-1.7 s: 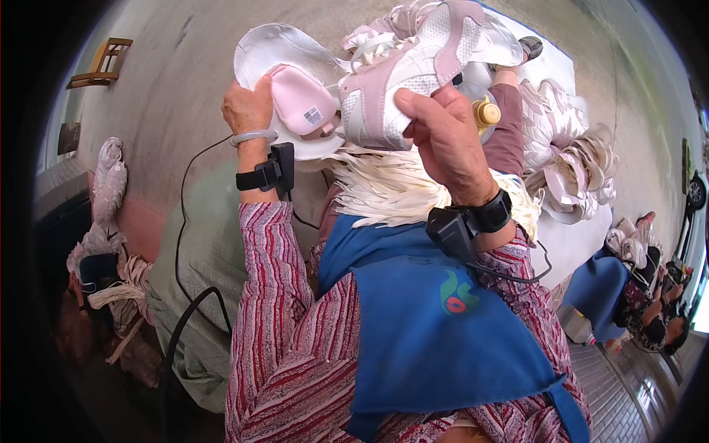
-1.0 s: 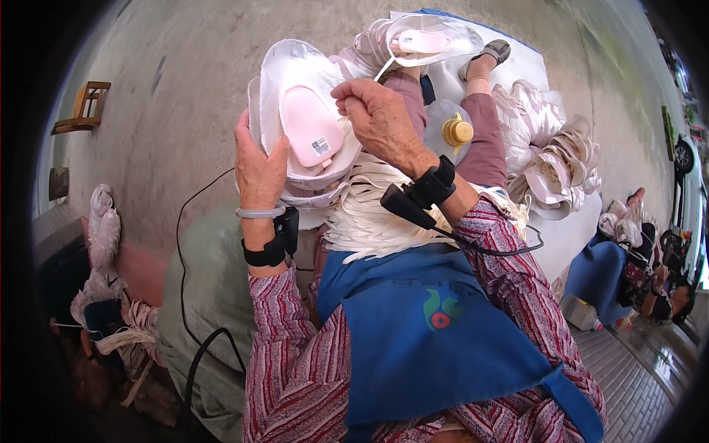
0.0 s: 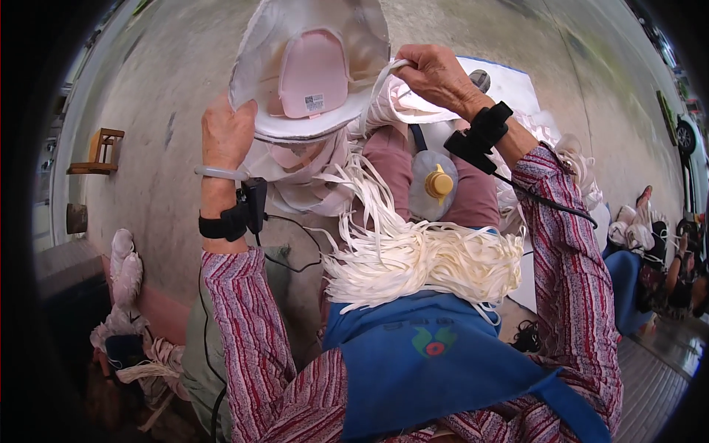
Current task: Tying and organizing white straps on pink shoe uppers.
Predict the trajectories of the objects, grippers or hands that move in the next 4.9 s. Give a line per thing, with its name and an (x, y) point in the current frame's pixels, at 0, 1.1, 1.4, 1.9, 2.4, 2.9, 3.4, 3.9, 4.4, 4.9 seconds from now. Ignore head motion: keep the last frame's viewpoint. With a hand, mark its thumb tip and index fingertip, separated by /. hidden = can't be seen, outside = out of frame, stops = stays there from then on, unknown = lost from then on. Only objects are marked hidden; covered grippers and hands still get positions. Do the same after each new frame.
bundle of pink and white shoe uppers: (321, 94) (456, 111) (455, 114) (452, 121) (478, 134) (471, 134) (461, 121) (470, 113) (478, 125) (487, 121)
white tying strap: (388, 70) (510, 128) (490, 145) (484, 144) (479, 168) (456, 188) (460, 169) (468, 158) (472, 168) (455, 119)
pile of white laces: (421, 257) (433, 265) (433, 262) (445, 267) (432, 264) stops
left hand: (249, 102)/(246, 92) (412, 214)/(413, 199) (394, 222)/(395, 213) (359, 270)/(341, 266) (389, 147)/(385, 148) (442, 180)/(425, 188) (427, 149)/(420, 167) (458, 172)/(459, 158) (466, 183)/(467, 170) (437, 119)/(428, 120)
right hand: (399, 67)/(403, 67) (513, 131)/(511, 140) (489, 148)/(492, 158) (487, 151)/(482, 156) (482, 174)/(479, 177) (467, 203)/(468, 204) (476, 181)/(472, 190) (472, 166)/(471, 164) (478, 182)/(479, 173) (512, 190)/(513, 187)

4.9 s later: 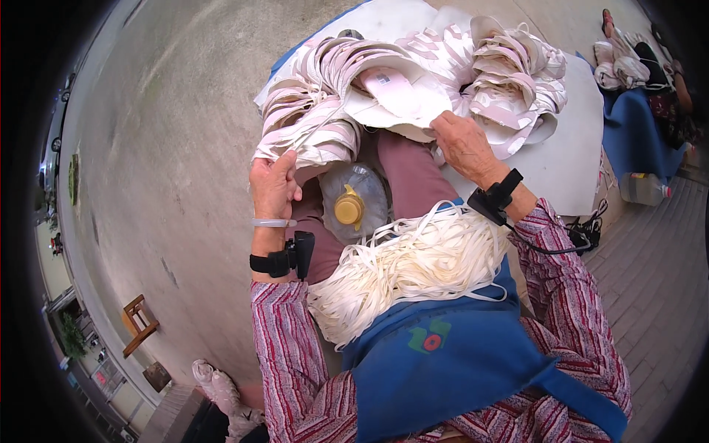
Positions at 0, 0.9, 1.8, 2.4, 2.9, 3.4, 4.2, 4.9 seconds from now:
bundle of pink and white shoe uppers: (346, 97) (334, 104) (326, 109) (321, 115) (319, 114) (322, 113) (320, 121) (318, 119)
white tying strap: (310, 131) (311, 154) (343, 181) (367, 184) (366, 163) (371, 167) (359, 165) (347, 157)
left hand: (292, 151)/(288, 158) (318, 160)/(318, 153) (294, 178)/(298, 170) (351, 180)/(351, 165) (359, 158)/(358, 147) (364, 171)/(364, 159) (346, 172)/(343, 171) (332, 152)/(340, 163)
right hand: (438, 136)/(438, 132) (427, 133)/(420, 121) (358, 194)/(356, 189) (383, 190)/(374, 184) (367, 173)/(364, 172) (378, 146)/(369, 153) (378, 146)/(369, 154) (374, 138)/(368, 136)

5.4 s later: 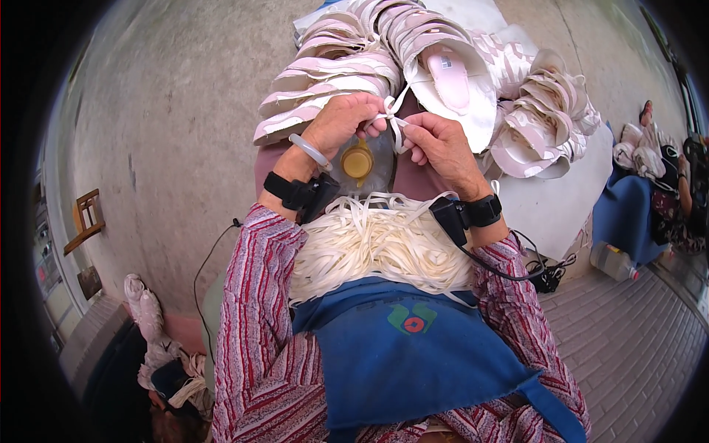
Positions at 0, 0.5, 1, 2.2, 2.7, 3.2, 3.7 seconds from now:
bundle of pink and white shoe uppers: (377, 61) (369, 62) (368, 62) (368, 69) (362, 66) (373, 66) (369, 64)
white tying strap: (392, 116) (405, 125) (391, 124) (396, 114) (389, 107) (404, 113) (398, 86)
left hand: (379, 104)/(387, 110) (412, 161)/(418, 132) (403, 159)/(410, 127) (359, 114)/(359, 98) (355, 93)/(352, 92) (384, 117)/(383, 130) (378, 88)/(377, 106)
right hand: (409, 128)/(400, 131) (434, 143)/(430, 145) (419, 132)/(405, 117) (409, 124)/(403, 138) (415, 109)/(406, 123) (420, 130)/(406, 132) (422, 85)/(409, 92)

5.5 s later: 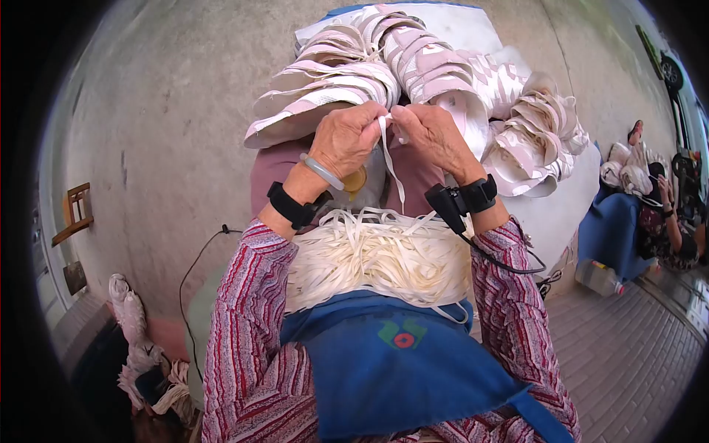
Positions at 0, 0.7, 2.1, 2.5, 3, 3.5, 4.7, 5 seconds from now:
bundle of pink and white shoe uppers: (374, 72) (357, 80) (375, 69) (375, 70) (384, 69) (386, 71) (393, 76) (402, 71)
white tying strap: (385, 127) (368, 137) (440, 103) (437, 100) (414, 96) (407, 105) (370, 111) (377, 87)
left hand: (382, 123)/(384, 116) (369, 135)/(370, 131) (398, 109)/(401, 103) (403, 109)/(393, 111) (409, 105)/(403, 116) (389, 95)/(399, 101) (334, 94)/(344, 119) (371, 108)/(377, 130)
right hand: (401, 112)/(397, 128) (376, 117)/(372, 138) (598, 100)/(597, 91) (590, 88)/(583, 75) (416, 124)/(419, 104) (414, 122)/(416, 127) (390, 123)/(393, 118) (373, 123)/(381, 109)

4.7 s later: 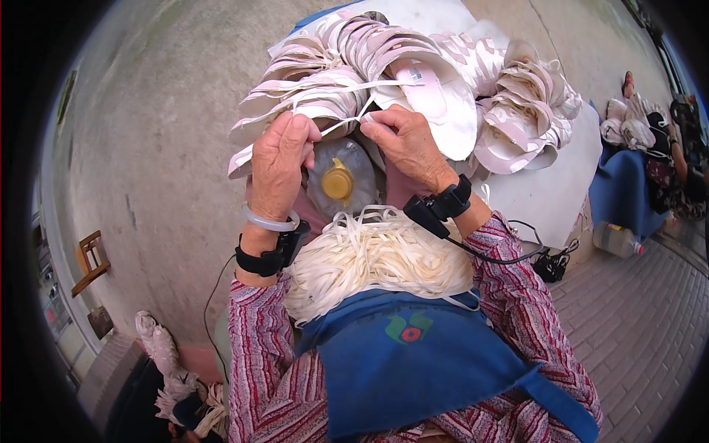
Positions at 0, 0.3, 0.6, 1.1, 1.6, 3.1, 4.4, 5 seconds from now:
bundle of pink and white shoe uppers: (357, 83) (363, 77) (365, 69) (353, 69) (347, 48) (346, 63) (353, 77) (357, 76)
white tying strap: (341, 123) (342, 98) (351, 91) (317, 129) (398, 57) (390, 87) (372, 90) (382, 136)
left hand: (300, 117)/(316, 138) (337, 122)/(350, 141) (343, 108)/(362, 125) (237, 148)/(255, 156) (417, 31)/(428, 42) (366, 93)/(351, 100) (351, 92)/(349, 113) (357, 104)/(352, 113)
right hand: (365, 129)/(369, 124) (348, 133)/(354, 118) (356, 135)/(355, 126) (381, 105)/(389, 100) (376, 100)/(381, 103) (427, 55)/(421, 66) (394, 96)/(396, 93) (434, 147)/(428, 142)

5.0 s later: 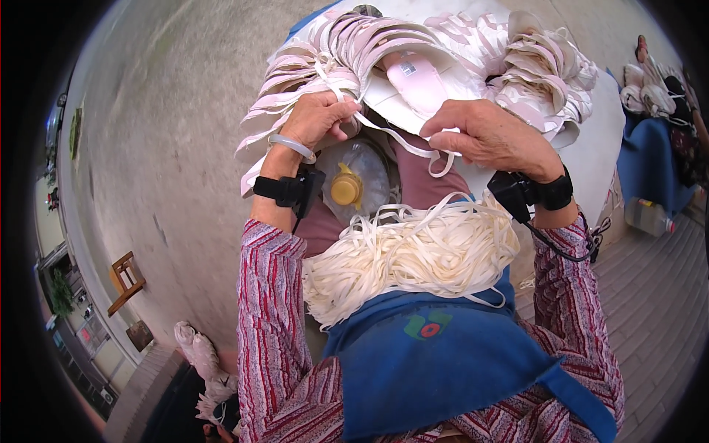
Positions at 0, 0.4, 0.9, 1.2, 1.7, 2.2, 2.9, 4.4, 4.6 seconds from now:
bundle of pink and white shoe uppers: (352, 78) (355, 73) (354, 70) (348, 68) (348, 68) (355, 72) (330, 87) (348, 83) (352, 81)
white tying strap: (388, 135) (360, 108) (355, 104) (359, 100) (362, 94) (372, 99) (361, 108) (366, 87) (361, 84)
left hand: (357, 106)/(354, 115) (357, 106)/(357, 106) (349, 94)/(341, 92) (348, 91)/(343, 94) (349, 103)/(345, 94) (357, 143)/(349, 147) (362, 165)/(355, 169) (378, 107)/(364, 117) (358, 104)/(347, 115)
right hand: (438, 143)/(432, 137) (367, 100)/(362, 96) (363, 95)/(351, 89) (366, 70)/(365, 66) (370, 68)/(361, 68) (365, 39)/(371, 42) (360, 34)/(351, 28) (362, 62)/(367, 52) (405, 66)/(405, 60)

